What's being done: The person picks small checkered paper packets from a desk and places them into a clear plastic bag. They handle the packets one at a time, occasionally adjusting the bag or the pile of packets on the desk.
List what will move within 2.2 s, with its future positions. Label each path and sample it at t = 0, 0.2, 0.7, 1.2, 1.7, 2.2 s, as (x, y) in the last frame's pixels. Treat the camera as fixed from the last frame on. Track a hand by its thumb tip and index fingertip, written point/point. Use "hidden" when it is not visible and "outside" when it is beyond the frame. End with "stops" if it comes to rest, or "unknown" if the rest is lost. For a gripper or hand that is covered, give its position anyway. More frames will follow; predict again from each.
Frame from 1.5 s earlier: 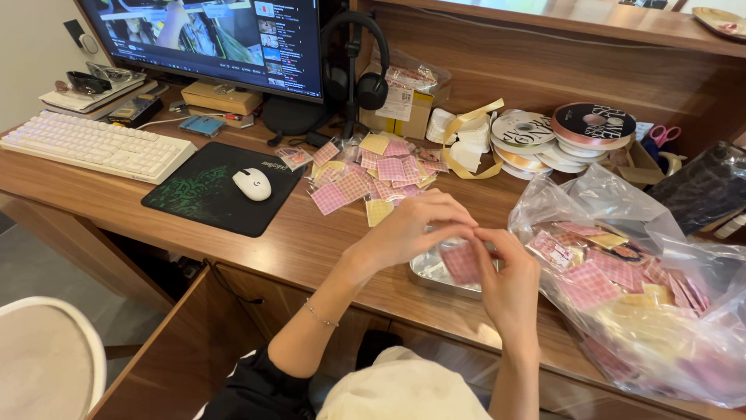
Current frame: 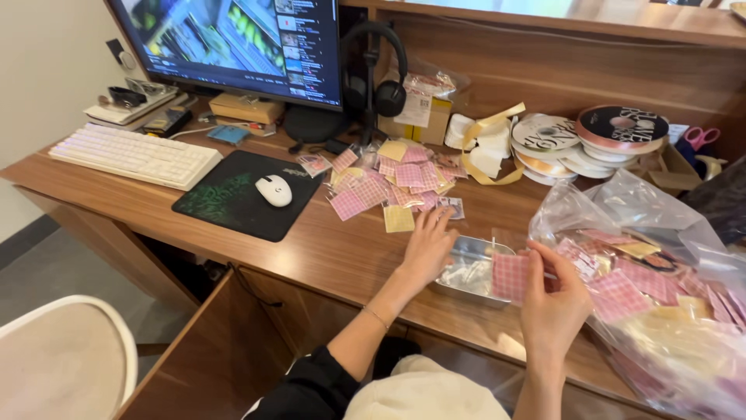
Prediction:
left hand: (454, 265)/(455, 237) (460, 263)/(449, 263) (463, 281)/(463, 246) (464, 279)/(466, 253) (462, 286)/(458, 244) (456, 277)/(443, 268)

